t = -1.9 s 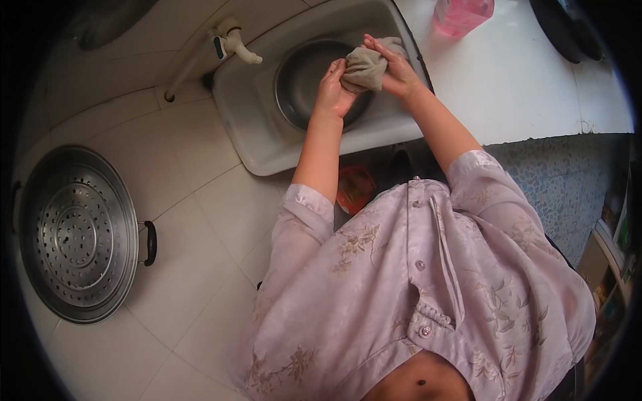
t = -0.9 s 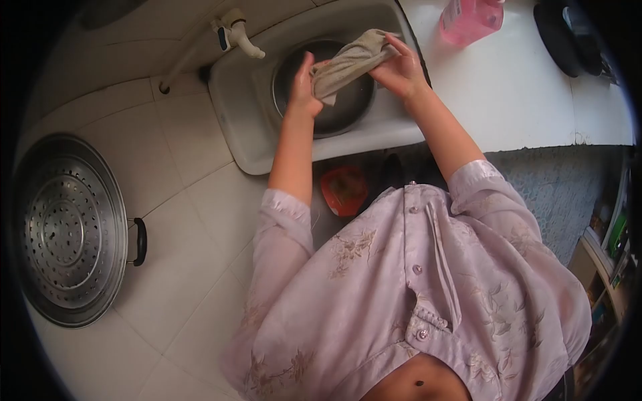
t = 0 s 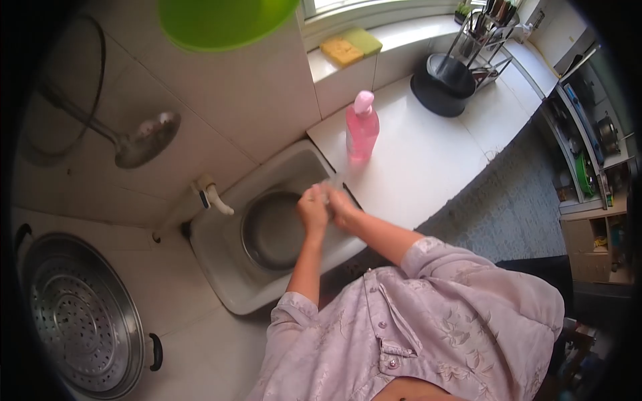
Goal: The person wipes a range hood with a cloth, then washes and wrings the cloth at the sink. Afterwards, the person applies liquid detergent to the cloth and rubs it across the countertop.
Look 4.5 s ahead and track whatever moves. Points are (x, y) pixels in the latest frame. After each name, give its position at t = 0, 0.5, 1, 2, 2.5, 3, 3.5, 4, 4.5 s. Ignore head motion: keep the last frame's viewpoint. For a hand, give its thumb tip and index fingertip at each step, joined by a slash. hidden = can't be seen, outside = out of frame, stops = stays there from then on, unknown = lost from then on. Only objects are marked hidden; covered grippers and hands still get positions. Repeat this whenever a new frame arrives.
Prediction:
gray cleaning cloth: (328, 192) (319, 194) (342, 187) (360, 185) (386, 176) (378, 192) (383, 179) hidden hidden
pink pump bottle: (361, 130) (361, 130) (361, 130) (349, 135) (379, 105) (385, 98) stops
left hand: (316, 185)/(318, 192) (306, 202)/(306, 201) (327, 185)/(326, 191) (345, 171)/(355, 169) (358, 177)/(365, 173) (393, 227)/(375, 229) (453, 294)/(451, 297) (428, 324)/(435, 329) (443, 361)/(445, 371)
right hand: (320, 185)/(312, 192) (317, 170)/(309, 180) (326, 175)/(319, 183) (342, 123)/(347, 105) (378, 91)/(380, 76) (397, 195)/(388, 185) (386, 214)/(363, 201) (376, 183)/(359, 170) (379, 187)/(366, 173)

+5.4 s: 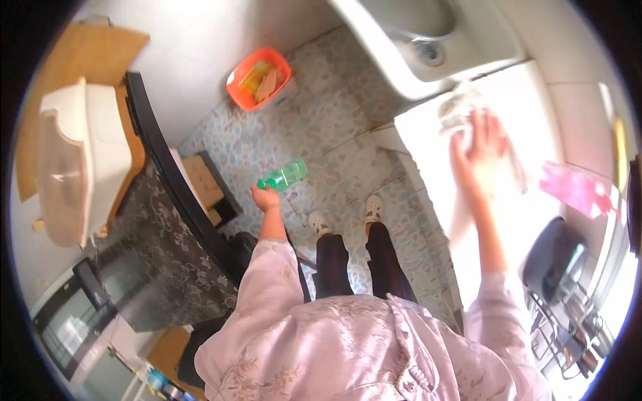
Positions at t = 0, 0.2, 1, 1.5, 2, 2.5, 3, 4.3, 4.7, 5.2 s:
gray cleaning cloth: (481, 130) (490, 157) (484, 165) (475, 164) (504, 174) (546, 163) (579, 178) (594, 170) (595, 168) (559, 183)
green detergent pump bottle: (285, 176) (306, 159) hidden (606, 160) (611, 153) (611, 153) (611, 153) (597, 144) (598, 147) (576, 135)
left hand: (263, 185)/(255, 187) (271, 167)/(261, 161) (601, 91)/(612, 107) (603, 126)/(609, 144) (537, 115)/(523, 100) (581, 138)/(576, 142) unknown
right hand: (460, 136)/(475, 112) (454, 138)/(474, 111) (443, 157)/(464, 135) (455, 162)/(438, 162) (511, 170)/(505, 146) (532, 179)/(533, 169) (591, 153)/(588, 161) (603, 141)/(602, 148) (600, 141)/(600, 145) (553, 154)/(562, 158)

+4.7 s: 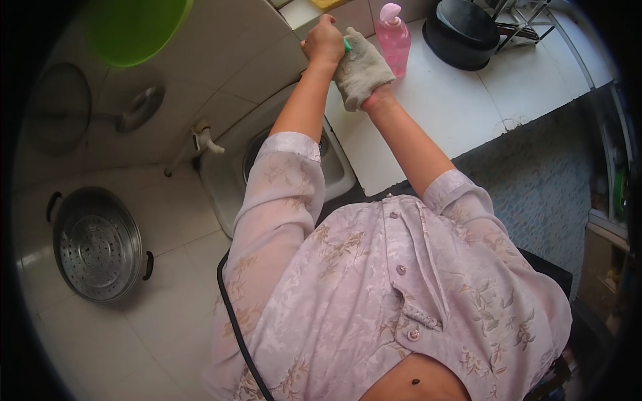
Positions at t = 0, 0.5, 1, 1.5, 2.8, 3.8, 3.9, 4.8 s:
gray cleaning cloth: (362, 70) (386, 95) (380, 141) (380, 141) (381, 119) (372, 136) (373, 137) (378, 143)
pink pump bottle: (393, 43) (393, 43) (393, 43) (391, 40) (407, 59) stops
green detergent pump bottle: (344, 48) (345, 72) (345, 72) (351, 58) (380, 53) stops
left hand: (328, 27)/(331, 22) (350, 96)/(365, 104) (343, 92)/(317, 73) (365, 56)/(337, 41) (351, 87)/(341, 81) (368, 93)/(360, 73) (370, 102)/(366, 82) (375, 129)/(377, 107)
right hand: (340, 64)/(342, 57) (367, 96)/(368, 83) (389, 173)/(388, 170) (382, 59)/(406, 20) (421, 123)/(428, 112) (369, 193)/(363, 160) (370, 194)/(364, 159) (378, 192)/(364, 159)

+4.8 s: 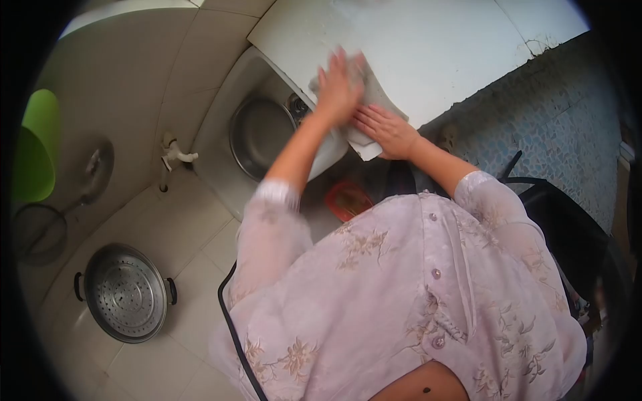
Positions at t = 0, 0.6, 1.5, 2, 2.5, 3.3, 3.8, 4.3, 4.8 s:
gray cleaning cloth: (364, 95) (361, 87) (346, 77) (354, 80) (360, 85) (368, 93) (363, 94) (360, 92) (360, 100)
left hand: (357, 77)/(351, 49) (362, 53)/(358, 27) (330, 25)/(324, 4) (341, 33)/(341, 11) (350, 59)/(341, 36) (382, 50)/(369, 24) (385, 77)/(384, 49) (381, 81)/(374, 48) (387, 82)/(379, 50)

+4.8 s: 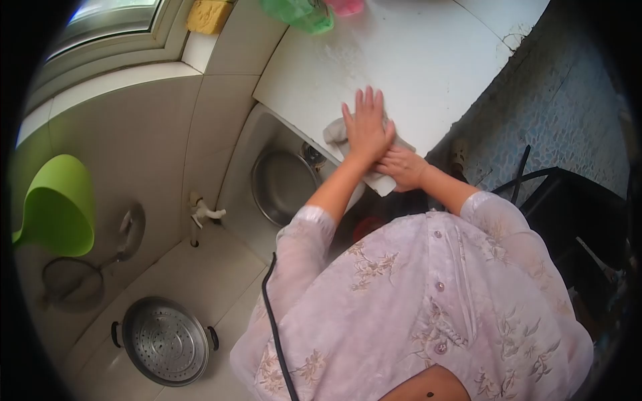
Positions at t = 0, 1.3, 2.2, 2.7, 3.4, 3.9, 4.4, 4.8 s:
gray cleaning cloth: (366, 140) (351, 126) (328, 63) (330, 60) (348, 133) (348, 118) (366, 131) (358, 123)
left hand: (387, 118)/(373, 89) (316, 70)/(319, 66) (277, 56)/(281, 46) (297, 81)/(296, 71) (292, 86)/(293, 81) (321, 93)/(310, 83) (334, 105)/(325, 81) (310, 96)/(306, 87)
right hand: (392, 188)/(366, 163) (393, 150)/(397, 136) (388, 84)/(377, 73) (378, 78)/(361, 65) (394, 144)/(390, 139) (352, 145)/(348, 127) (349, 74)/(339, 82) (348, 68)/(351, 83)

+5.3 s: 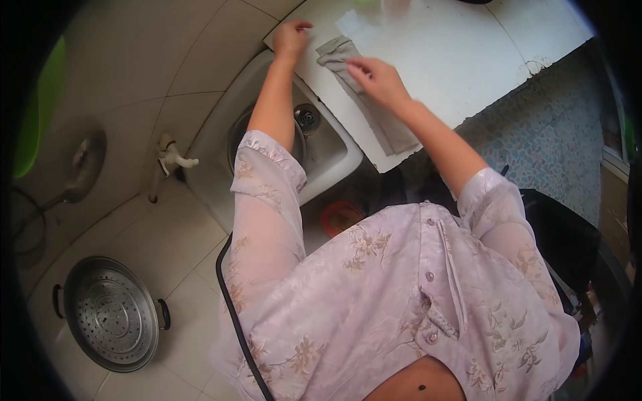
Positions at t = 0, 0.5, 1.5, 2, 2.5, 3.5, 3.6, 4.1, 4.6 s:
gray cleaning cloth: (367, 96) (379, 117) (379, 120) (383, 118) (382, 118) (385, 115) (381, 115) (382, 115) (385, 110)
left hand: (315, 34)/(319, 30) (402, 111)/(389, 108) (391, 105)/(387, 84) (378, 95)/(372, 78) (383, 99)/(367, 70) (388, 98)/(376, 73) (395, 105)/(383, 78) (387, 100)/(378, 86) (390, 105)/(379, 78)
right hand: (352, 73)/(350, 70) (386, 166)/(372, 143) (385, 156)/(368, 142) (386, 156)/(369, 143) (386, 155)/(368, 139) (386, 156)/(370, 141) stops

